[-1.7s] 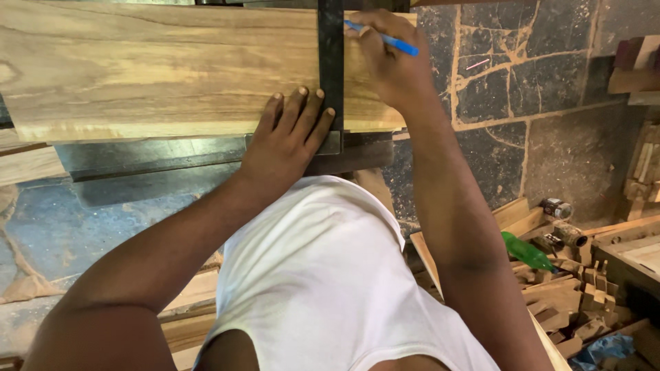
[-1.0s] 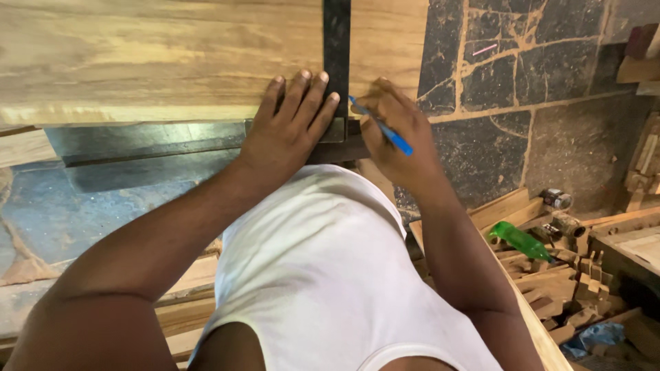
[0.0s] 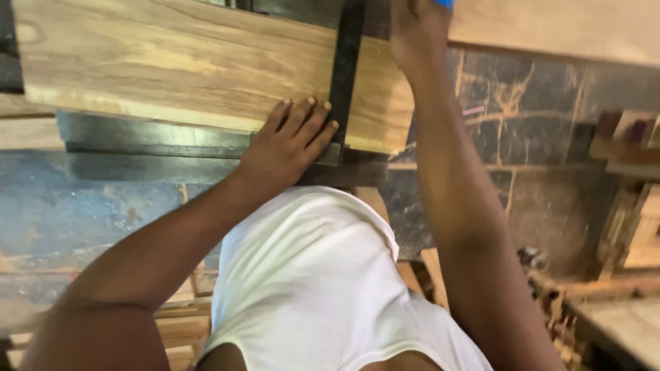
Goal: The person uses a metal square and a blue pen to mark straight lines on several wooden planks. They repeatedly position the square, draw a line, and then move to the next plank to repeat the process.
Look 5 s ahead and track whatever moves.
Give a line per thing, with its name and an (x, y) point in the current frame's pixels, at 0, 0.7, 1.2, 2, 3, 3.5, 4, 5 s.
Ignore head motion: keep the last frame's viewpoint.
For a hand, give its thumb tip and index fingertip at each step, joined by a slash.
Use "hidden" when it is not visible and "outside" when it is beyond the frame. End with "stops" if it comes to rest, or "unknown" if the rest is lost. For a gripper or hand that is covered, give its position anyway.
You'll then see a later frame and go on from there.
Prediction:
black metal try square: (342, 88) (165, 111) (158, 121) (157, 120) (151, 120) (148, 119) (157, 127) (165, 151)
blue ballpoint pen: (315, 167) (214, 174) (213, 188) (219, 188) (231, 187) (236, 186) (120, 87) (113, 107)
left hand: (310, 148)/(329, 119) (174, 163)/(185, 157) (183, 149)/(192, 152) (182, 149)/(193, 149) (197, 163)/(185, 129) (195, 163)/(184, 130) (202, 164)/(195, 135) (204, 173)/(200, 142)

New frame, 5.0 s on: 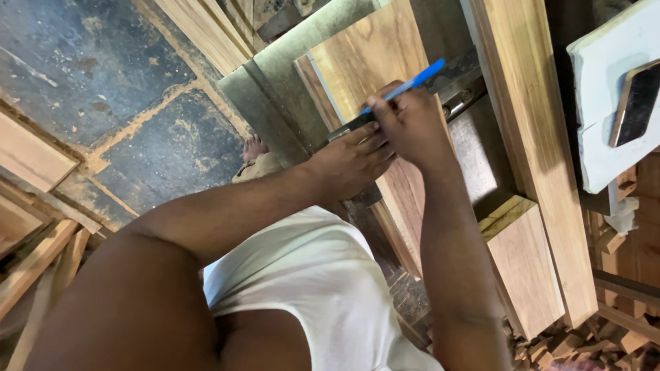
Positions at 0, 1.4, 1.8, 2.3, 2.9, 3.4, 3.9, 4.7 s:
black metal try square: (358, 124) (413, 99) (401, 218) (481, 269) (414, 210) (426, 284) (418, 289) (423, 190)
blue ballpoint pen: (404, 87) (345, 124) (425, 242) (431, 305) (397, 264) (389, 328) (387, 334) (458, 257)
wide light wooden plank: (397, 144) (397, 144) (397, 144) (411, 158) (309, 0) (573, 15) (403, 79) (406, 109)
left hand: (373, 173)/(392, 153) (380, 175)/(402, 147) (381, 238)/(415, 231) (366, 75)/(350, 26) outside (576, 74)/(635, 57) (428, 184)/(456, 182) (365, 212)/(396, 211)
right hand: (377, 96)/(381, 101) (367, 118)/(365, 113) (400, 233)/(427, 216) (437, 281)/(434, 287) (392, 242)/(396, 243) (404, 296)/(404, 295) (386, 313)/(388, 316) (462, 241)/(471, 240)

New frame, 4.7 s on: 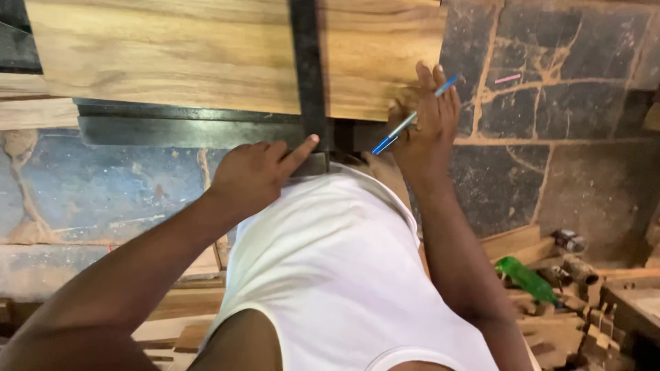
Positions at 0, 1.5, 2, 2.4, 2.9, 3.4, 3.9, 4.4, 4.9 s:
black metal try square: (312, 98) (353, 75) (145, 111) (54, 199) (99, 151) (114, 129) (123, 125) (160, 115) (282, 106)
blue ballpoint pen: (414, 116) (424, 127) (380, 115) outside outside outside outside (375, 121) (406, 145)
wide light wooden plank: (242, 52) (242, 52) (242, 61) (343, 13) (341, 7) (349, 5) (356, 6) (218, 62) (236, 70)
left hand: (281, 171)/(309, 142) (321, 123)/(347, 95) (194, 164)/(157, 129) (145, 219)/(68, 211) (168, 190)/(110, 165) (179, 176)/(129, 146) (181, 170)/(134, 141) (202, 161)/(175, 136) (261, 164)/(287, 140)
right hand: (394, 99)/(411, 84) (406, 109)/(413, 104) (372, 111)/(370, 73) (429, 0)/outside (419, 2)/outside (417, 11)/outside (414, 23)/outside (358, 117)/(353, 84) (370, 143)/(399, 108)

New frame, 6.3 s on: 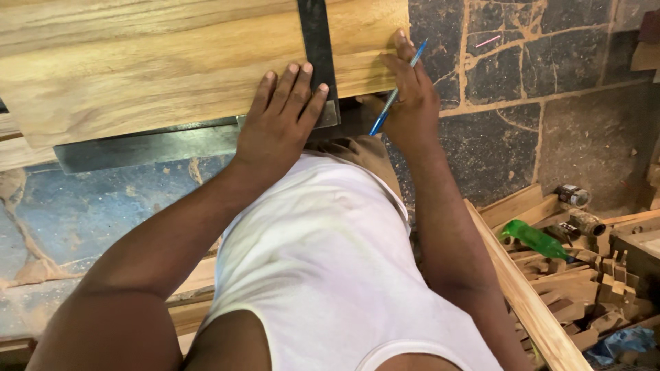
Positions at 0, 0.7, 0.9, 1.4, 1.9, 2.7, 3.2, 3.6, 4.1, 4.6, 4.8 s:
black metal try square: (320, 57) (317, 59) (316, 58) (315, 56) (311, 55) (305, 51) (303, 48) (222, 97) (188, 145) stops
blue ballpoint pen: (398, 89) (403, 125) (374, 126) (379, 129) (355, 19) (353, 98) (366, 21) (330, 35) (230, 197) (249, 201) (253, 198)
left hand: (304, 116)/(320, 85) (306, 117)/(320, 85) (306, 118)/(319, 86) (305, 118)/(319, 86) (304, 124)/(313, 90) (300, 120)/(306, 87) (298, 123)/(306, 89) (234, 167)/(217, 138) (220, 172)/(224, 170) stops
right hand: (358, 97)/(383, 58) (377, 98)/(364, 81) (357, 115)/(355, 101) (359, 123)/(353, 112) (343, 20)/outside (346, 94)/(326, 74) (344, 23)/(344, 25) (300, 36)/(295, 26) (243, 218)/(204, 195) (250, 209)/(227, 197) (251, 207)/(233, 195)

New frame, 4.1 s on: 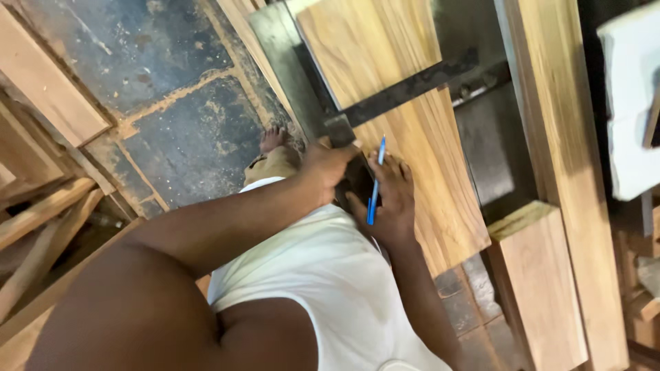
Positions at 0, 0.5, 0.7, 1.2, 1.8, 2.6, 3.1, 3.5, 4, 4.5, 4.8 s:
black metal try square: (371, 107) (369, 106) (373, 107) (373, 105) (377, 103) (370, 96) (342, 111) (336, 113) (366, 99) (364, 103) (354, 109)
blue ballpoint pen: (376, 181) (373, 195) (376, 197) (376, 197) (379, 197) (441, 124) (375, 76) (366, 85) (453, 38) (398, 55) (383, 68)
left hand: (359, 144)/(355, 144) (362, 143)/(358, 143) (363, 146)/(360, 145) (362, 144)/(359, 144) (338, 155)/(332, 117) (361, 154)/(380, 129) (356, 156)/(365, 140) (354, 158)/(367, 138) (350, 158)/(369, 131) (350, 161)/(369, 135) (349, 163)/(367, 138)
right hand: (351, 194)/(370, 159) (351, 191)/(369, 176) (351, 190)/(370, 178) (352, 191)/(371, 180) (354, 190)/(373, 179) (424, 129)/(416, 118) (347, 86)/(351, 90) (354, 86)/(358, 89) (422, 45)/(427, 48) (379, 60)/(384, 66) (362, 76)/(369, 84)

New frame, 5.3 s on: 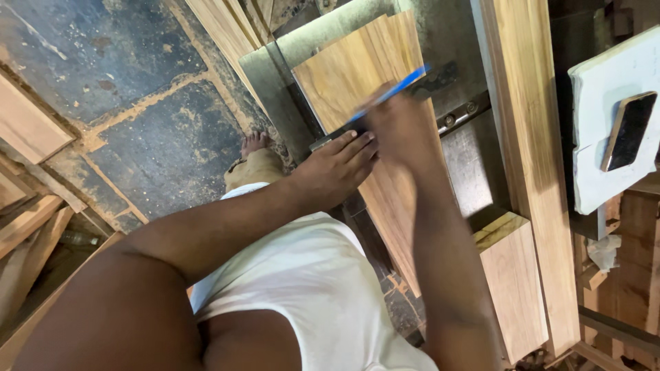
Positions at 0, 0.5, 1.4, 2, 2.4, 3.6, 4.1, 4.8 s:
black metal try square: (353, 127) (362, 209) (456, 224) (429, 280) (401, 282) (457, 212) stops
blue ballpoint pen: (392, 92) (426, 185) (424, 265) (393, 313) (366, 317) (455, 264) (453, 254) (450, 254)
wide light wooden plank: (382, 151) (382, 151) (351, 72) outside (483, 134) (456, 153) stops
left hand: (351, 182)/(370, 159) (352, 214)/(382, 203) (282, 15)/(284, 1) outside (458, 164)/(483, 161) (422, 214)/(444, 220) stops
right hand: (366, 102)/(375, 104) (388, 193)/(415, 159) (428, 239)/(424, 242) (397, 286)/(393, 290) (368, 295)/(364, 300) (457, 247)/(462, 250) (454, 237)/(456, 241) (453, 236)/(453, 240)

